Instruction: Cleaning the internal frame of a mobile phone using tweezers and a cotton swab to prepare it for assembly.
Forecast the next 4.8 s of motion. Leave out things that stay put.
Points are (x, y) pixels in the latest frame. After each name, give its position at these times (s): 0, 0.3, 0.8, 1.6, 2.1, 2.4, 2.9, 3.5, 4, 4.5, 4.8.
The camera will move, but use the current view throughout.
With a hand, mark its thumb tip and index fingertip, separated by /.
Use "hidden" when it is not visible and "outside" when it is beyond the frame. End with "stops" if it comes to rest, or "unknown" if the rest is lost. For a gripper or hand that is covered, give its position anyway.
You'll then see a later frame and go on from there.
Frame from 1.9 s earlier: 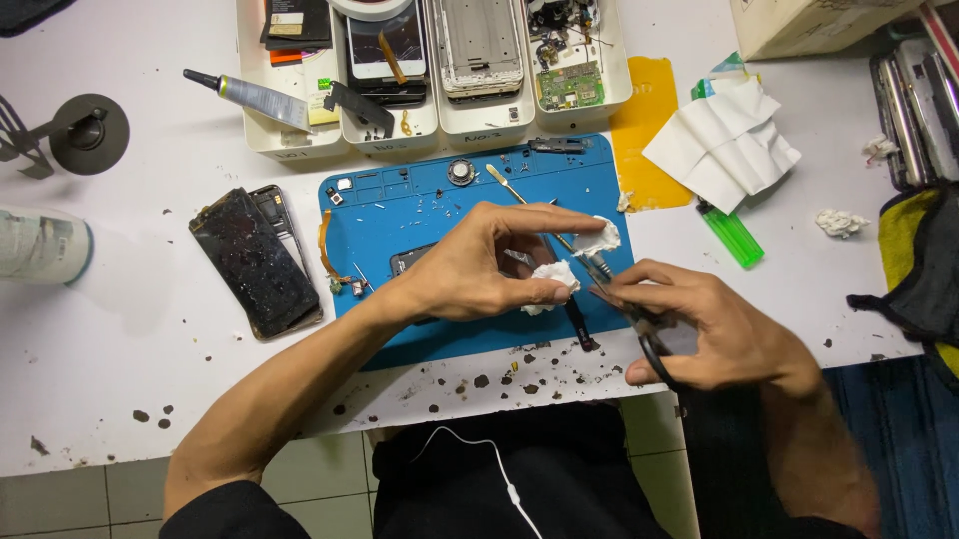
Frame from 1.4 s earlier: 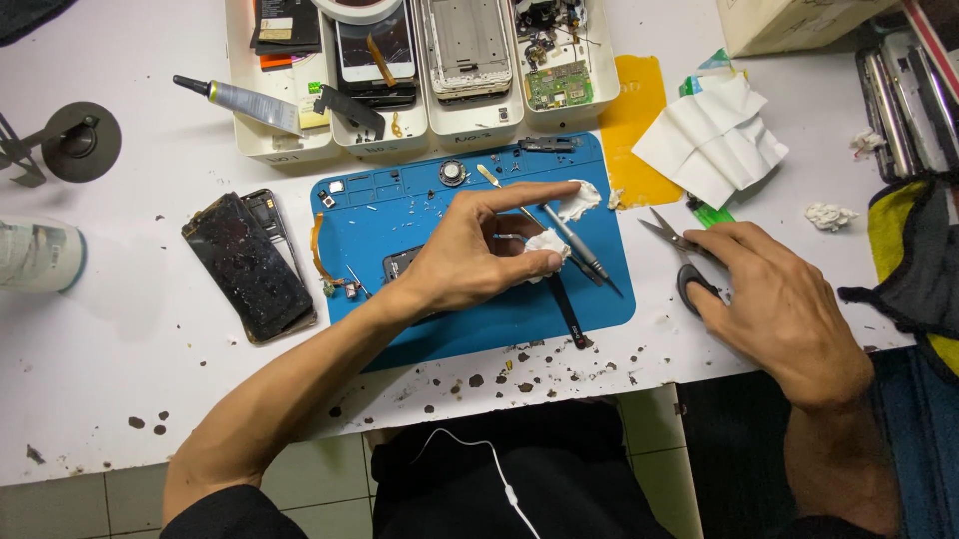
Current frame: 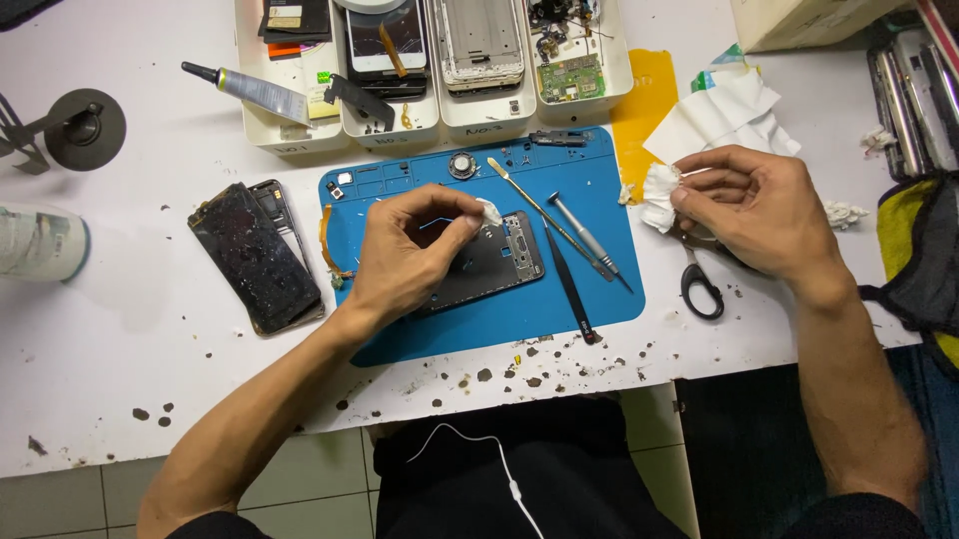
larger white tissue piece: (659, 196) (628, 227) (588, 229) stops
small white tissue swab: (489, 213) (484, 218) (481, 218) (490, 219) (493, 229) (497, 230) (490, 233) (493, 240) (492, 241) (484, 223) (471, 205)
small crumpled used tissue wad: (625, 193) (625, 193) (623, 195) (609, 172) (601, 158) stops
black tweezers: (569, 286) (569, 286) (569, 286) (569, 286) (569, 286) (569, 286) (569, 286) (569, 286) (569, 286) (569, 286) (549, 276)
left hand: (478, 218)/(486, 211) (479, 223)/(470, 192) (475, 220)/(467, 196) (480, 219)/(478, 189) (489, 227)/(489, 202) (486, 229)/(482, 199) (486, 236)/(480, 200) (490, 246)/(478, 198) (493, 246)/(485, 211) (472, 230)/(470, 201) (463, 214)/(464, 188)
right hand: (673, 202)/(676, 169) (650, 231)/(641, 202) (628, 202)/(629, 185) (561, 194)/(559, 167) (495, 229)/(483, 196) (498, 243)/(490, 199) (501, 233)/(492, 210) (504, 243)/(497, 218) (511, 240)/(499, 232) (549, 224)/(551, 204) (554, 287)/(584, 283)

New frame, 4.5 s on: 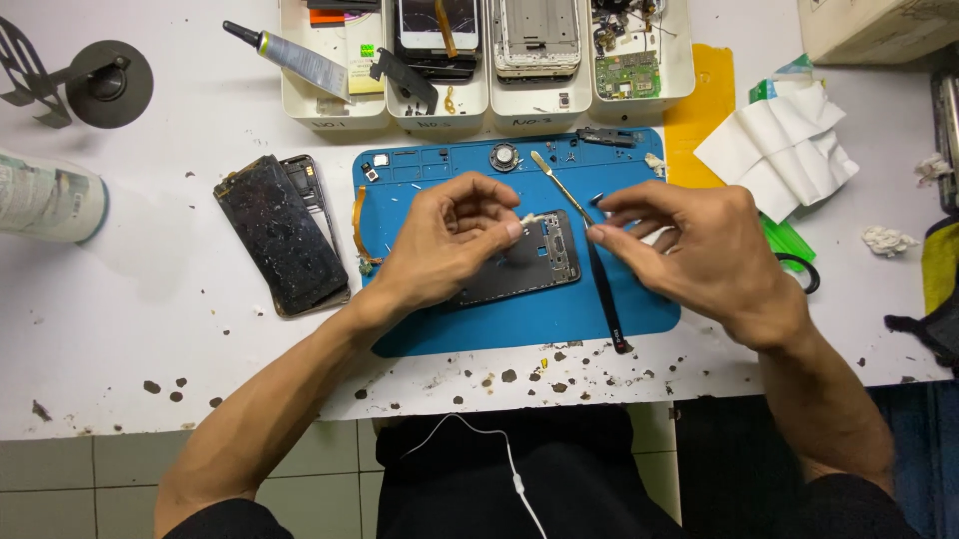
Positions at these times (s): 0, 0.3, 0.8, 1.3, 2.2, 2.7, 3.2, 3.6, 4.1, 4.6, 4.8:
small white tissue swab: (529, 220) (517, 200) (513, 195) (525, 197) (531, 213) (536, 219) (539, 220) (546, 210) (559, 206) stops
black tweezers: (602, 290) (603, 283) (632, 255) (640, 202) (627, 216) (625, 214) (627, 231) (634, 225) (609, 231) (608, 221) (609, 211)
left hand: (516, 227)/(516, 196) (509, 210)/(512, 182) (506, 205)/(504, 201) (506, 206)/(518, 196) (519, 222)/(515, 186) (520, 226)/(514, 188) (524, 229)/(514, 194) (501, 290)/(500, 223) (477, 295)/(491, 224) stops
right hand: (600, 228)/(604, 208) (593, 293)/(623, 291) (626, 274)/(642, 276) (629, 226)/(632, 192) (611, 237)/(622, 208) (600, 226)/(595, 212) (588, 237)/(578, 231) (595, 217)/(585, 214) (592, 238)/(574, 232) (598, 238)/(574, 231) (590, 229)/(576, 227)

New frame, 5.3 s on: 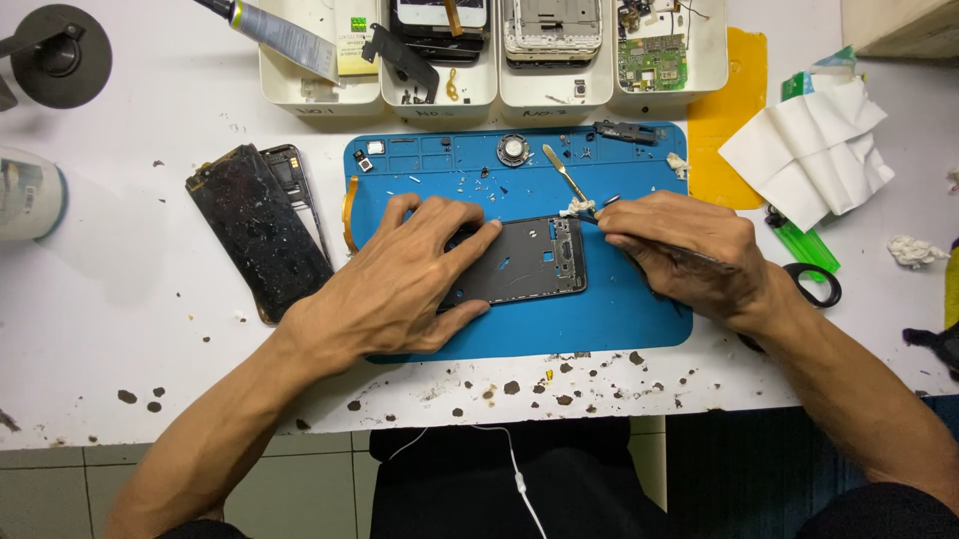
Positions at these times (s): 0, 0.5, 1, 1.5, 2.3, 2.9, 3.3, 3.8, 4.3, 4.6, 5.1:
small white tissue swab: (578, 208) (582, 213) (579, 213) (578, 212) (572, 213) (573, 213) (576, 213) (553, 216) (540, 217) (576, 214) (573, 215)
black tweezers: (659, 243) (665, 241) (662, 240) (663, 236) (655, 239) (655, 236) (659, 231) (636, 232) (624, 240) (658, 240) (655, 238)
right hand: (610, 229)/(596, 230) (611, 236)/(605, 226) (604, 236)/(603, 225) (606, 234)/(603, 223) (601, 237)/(598, 227) (600, 237)/(600, 225) (603, 234)/(603, 222) (583, 241)/(582, 225) (569, 245)/(567, 225) (605, 237)/(603, 222) (602, 237)/(600, 222)

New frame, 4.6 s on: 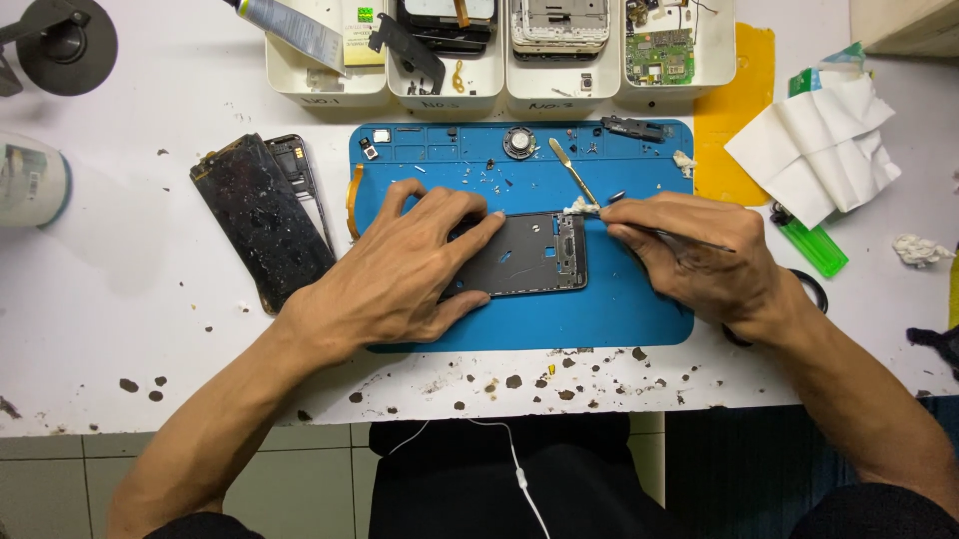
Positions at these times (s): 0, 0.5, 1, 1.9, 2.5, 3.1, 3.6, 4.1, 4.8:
small white tissue swab: (580, 207) (577, 208) (581, 206) (587, 211) (591, 214) (593, 219) (579, 210) (552, 210) (537, 214)
black tweezers: (662, 234) (659, 232) (666, 221) (661, 242) (653, 260) (650, 267) (653, 247) (636, 229) (623, 225)
left hand: (486, 300)/(499, 219) (486, 301)/(500, 220) (484, 302)/(500, 220) (487, 300)/(498, 219) (488, 301)/(501, 218) (489, 301)/(502, 217) (487, 302)/(503, 219) (487, 303)/(503, 218) (482, 301)/(469, 257)
right hand: (609, 231)/(607, 215) (606, 231)/(604, 215) (616, 226)/(610, 209) (610, 238)/(609, 221) (607, 246)/(605, 236) (607, 251)/(605, 243) (605, 235)/(601, 225) (585, 236)/(580, 214) (584, 237)/(576, 218)

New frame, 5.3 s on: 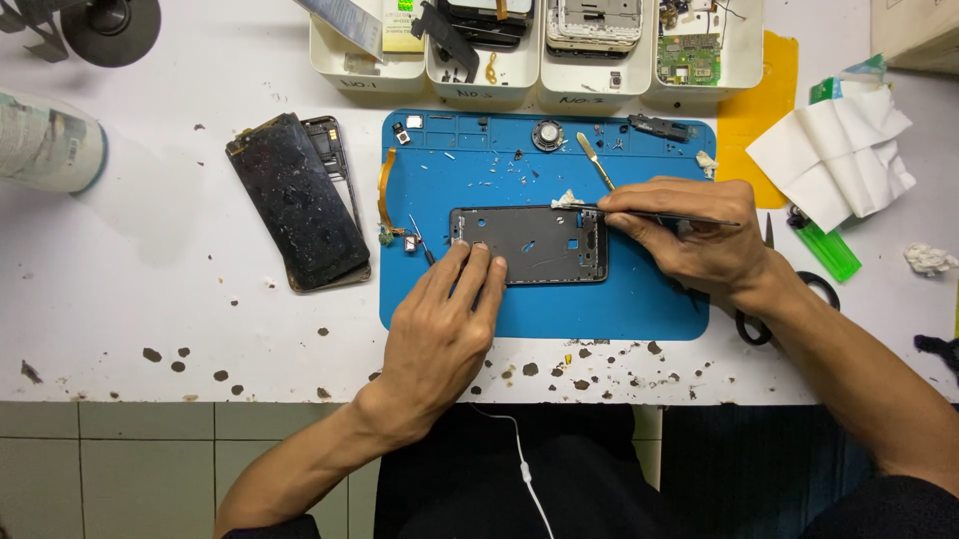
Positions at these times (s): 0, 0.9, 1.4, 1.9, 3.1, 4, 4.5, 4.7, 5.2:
small white tissue swab: (566, 201) (539, 202) (536, 200) (486, 202) (452, 214) (491, 207) (586, 206) (605, 210) (680, 161)
black tweezers: (659, 214) (631, 214) (627, 213) (571, 214) (528, 200) (567, 202) (674, 204) (692, 208) (808, 148)
left hand: (492, 287)/(502, 267) (494, 288)/(502, 267) (495, 287)/(502, 268) (494, 288)/(500, 267) (485, 286)/(500, 266) (490, 285)/(500, 267) (496, 285)/(502, 267) (500, 283)/(500, 265) (530, 228)/(514, 204)
right hand: (612, 208)/(600, 209) (584, 206)/(571, 210) (580, 206)/(568, 210) (529, 209)/(515, 213) (494, 207)/(483, 212) (533, 202)/(522, 208) (636, 199)/(626, 204) (650, 203)/(643, 207) (765, 149)/(752, 143)

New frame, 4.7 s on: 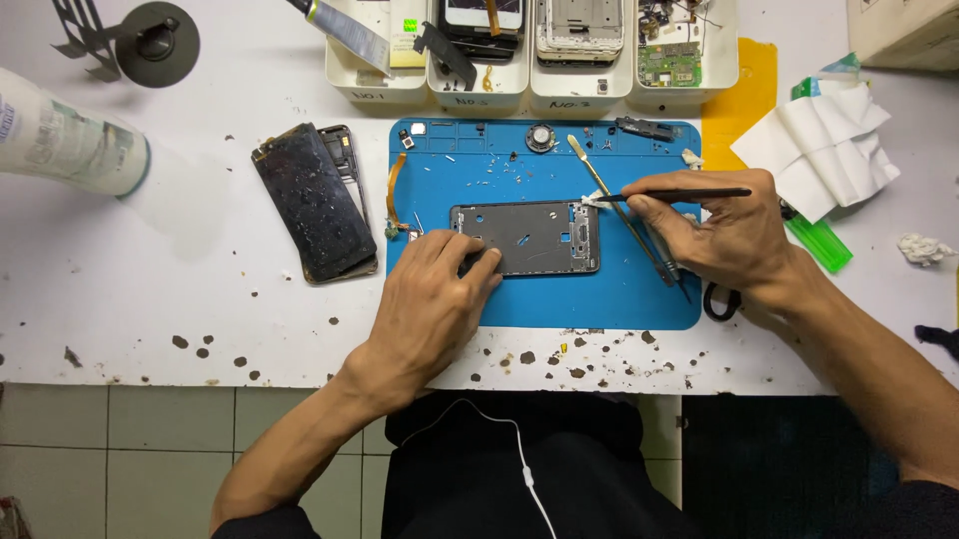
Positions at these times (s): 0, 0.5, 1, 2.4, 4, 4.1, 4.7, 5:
small white tissue swab: (593, 198) (665, 152) (657, 159) (648, 162) (631, 179) (630, 179) (641, 176) (639, 176)
black tweezers: (674, 193) (783, 135) (773, 141) (758, 143) (738, 155) (738, 156) (756, 154) (755, 155)
white spray bottle with orange nozzle: (52, 138) (52, 138) (52, 138) (52, 138) hidden (27, 154) (310, 181) (316, 173)
left hand: (496, 269)/(497, 252) (524, 216)/(509, 194) (520, 208)/(511, 214) (509, 222)/(503, 173) unknown
right hand: (636, 190)/(629, 193) (743, 137)/(731, 132) (735, 144)/(727, 138) (720, 148)/(708, 143) (700, 164)/(688, 158) (701, 163)/(689, 156) (711, 158)/(698, 154) (711, 157)/(698, 153)

